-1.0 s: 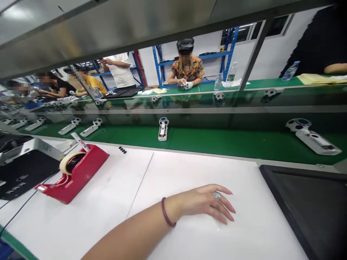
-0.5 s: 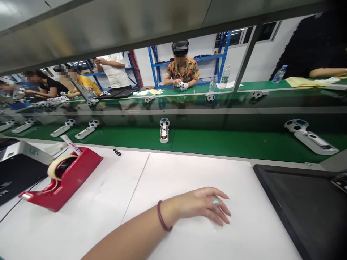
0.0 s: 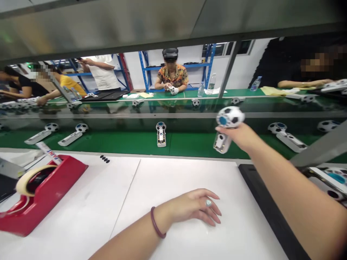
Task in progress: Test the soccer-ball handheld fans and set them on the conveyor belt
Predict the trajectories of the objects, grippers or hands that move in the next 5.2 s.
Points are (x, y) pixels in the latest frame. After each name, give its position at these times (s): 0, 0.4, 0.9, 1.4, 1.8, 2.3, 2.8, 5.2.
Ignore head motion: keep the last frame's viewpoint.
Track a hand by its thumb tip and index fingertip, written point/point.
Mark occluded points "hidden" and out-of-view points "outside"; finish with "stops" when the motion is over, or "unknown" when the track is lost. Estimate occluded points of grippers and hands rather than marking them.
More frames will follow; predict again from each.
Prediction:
soccer-ball handheld fan: hidden (218, 133) (227, 135) stops
soccer-ball handheld fan: (161, 134) (161, 134) (163, 129) (182, 169) (222, 192) (227, 185) (229, 185) (262, 183)
left hand: (211, 204)/(218, 201) (211, 204)/(217, 202) (210, 203)/(216, 201) (187, 176)/(187, 170) (210, 200)/(201, 180) (211, 201)/(204, 180) (210, 201)/(205, 181) (206, 195)/(220, 200)

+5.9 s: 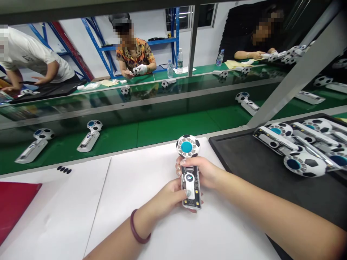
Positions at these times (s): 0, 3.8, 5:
soccer-ball handheld fan: (190, 173) (188, 113) (224, 82)
soccer-ball handheld fan: (34, 145) (34, 145) (85, 128)
left hand: (194, 191)/(199, 189) (189, 192)/(196, 188) (122, 135)/(114, 134)
right hand: (182, 164)/(181, 164) (198, 104)/(205, 99) (194, 126)/(191, 127)

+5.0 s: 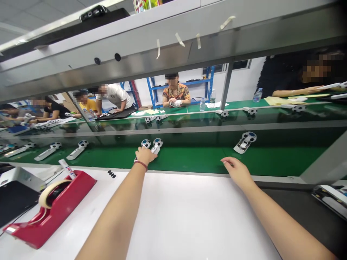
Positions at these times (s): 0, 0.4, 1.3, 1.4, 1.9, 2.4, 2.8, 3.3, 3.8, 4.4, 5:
soccer-ball handheld fan: (156, 147) (159, 149) (202, 177) (202, 177) (199, 180) (195, 171) (196, 169) (194, 168) stops
soccer-ball handheld fan: (143, 148) (151, 148) (182, 182) (181, 181) (178, 184) (171, 171) (176, 172) (178, 172) stops
left hand: (157, 155)/(151, 153) (156, 155)/(154, 157) (184, 174)/(174, 160) (182, 172)/(170, 159) (179, 176)/(179, 163) (177, 173)/(163, 156) (180, 176)/(178, 169) (182, 181)/(181, 169) (183, 181)/(182, 170) (183, 181)/(181, 170) (184, 183)/(181, 170)
right hand: (225, 162)/(222, 162) (214, 162)/(213, 159) (196, 168)/(196, 160) (197, 167)/(206, 153) (198, 172)/(191, 163) (196, 177)/(197, 159) (193, 173)/(197, 167) (193, 178)/(196, 167) (193, 177)/(194, 168) (194, 176)/(195, 167) (193, 180)/(194, 166)

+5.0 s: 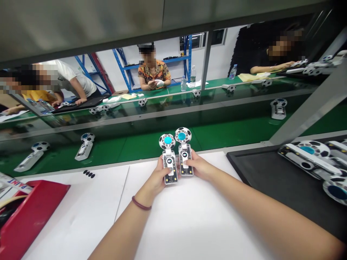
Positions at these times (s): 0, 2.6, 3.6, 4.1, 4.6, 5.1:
soccer-ball handheld fan: (184, 152) (216, 123) (201, 129) (216, 120) stops
soccer-ball handheld fan: (169, 159) (157, 132) (183, 122) stops
soccer-ball handheld fan: (85, 147) (85, 147) (123, 140) (126, 131) (261, 127) (228, 135)
left hand: (174, 168)/(169, 155) (156, 140)/(140, 131) (131, 153)/(130, 148) (122, 142)/(126, 140) (212, 171)/(204, 148) (213, 158)/(201, 140)
right hand: (183, 163)/(182, 149) (220, 126)/(230, 115) (212, 139)/(211, 130) (199, 135)/(197, 125) (236, 106)/(221, 109) (204, 148)/(204, 112)

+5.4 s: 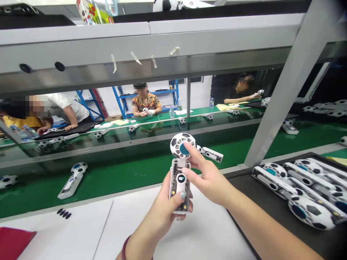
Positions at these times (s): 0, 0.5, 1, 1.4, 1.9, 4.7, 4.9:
soccer-ball handheld fan: (181, 173) (182, 178) (184, 187) (183, 187) (184, 186) (197, 154) (194, 156)
soccer-ball handheld fan: (73, 181) (73, 181) (73, 181) (73, 181) (73, 181) (130, 169) (135, 168)
left hand: (185, 190)/(181, 170) (188, 194)/(183, 174) (191, 201)/(189, 183) (192, 201)/(190, 185) (191, 199)/(189, 184) (138, 179)/(139, 174) (148, 183)/(147, 176)
right hand: (184, 170)/(182, 143) (190, 166)/(178, 151) (187, 174)/(173, 161) (187, 175)/(174, 162) (185, 176)/(172, 161) (195, 151)/(194, 150) (190, 157)/(193, 155)

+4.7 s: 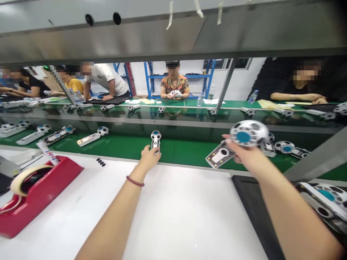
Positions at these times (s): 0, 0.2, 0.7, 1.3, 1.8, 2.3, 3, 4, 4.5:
soccer-ball handheld fan: (234, 145) (224, 149) (215, 141) (230, 140) (258, 139) stops
soccer-ball handheld fan: (155, 142) (159, 143) (160, 142) (217, 146) (232, 148) (239, 158) (266, 162) hidden hidden
left hand: (159, 154)/(160, 150) (167, 160)/(166, 154) (162, 155)/(164, 153) (197, 171)/(206, 172) (212, 183)/(223, 168) (222, 202)/(224, 176) (245, 236)/(240, 185) outside/(259, 200) (261, 251)/(264, 200)
right hand: (231, 142)/(226, 141) (217, 148)/(219, 148) (220, 147)/(220, 141) (217, 146)/(221, 127) (222, 147)/(227, 124) (230, 154)/(225, 129) (234, 157)/(228, 128) (246, 159)/(241, 129) (250, 154)/(249, 124)

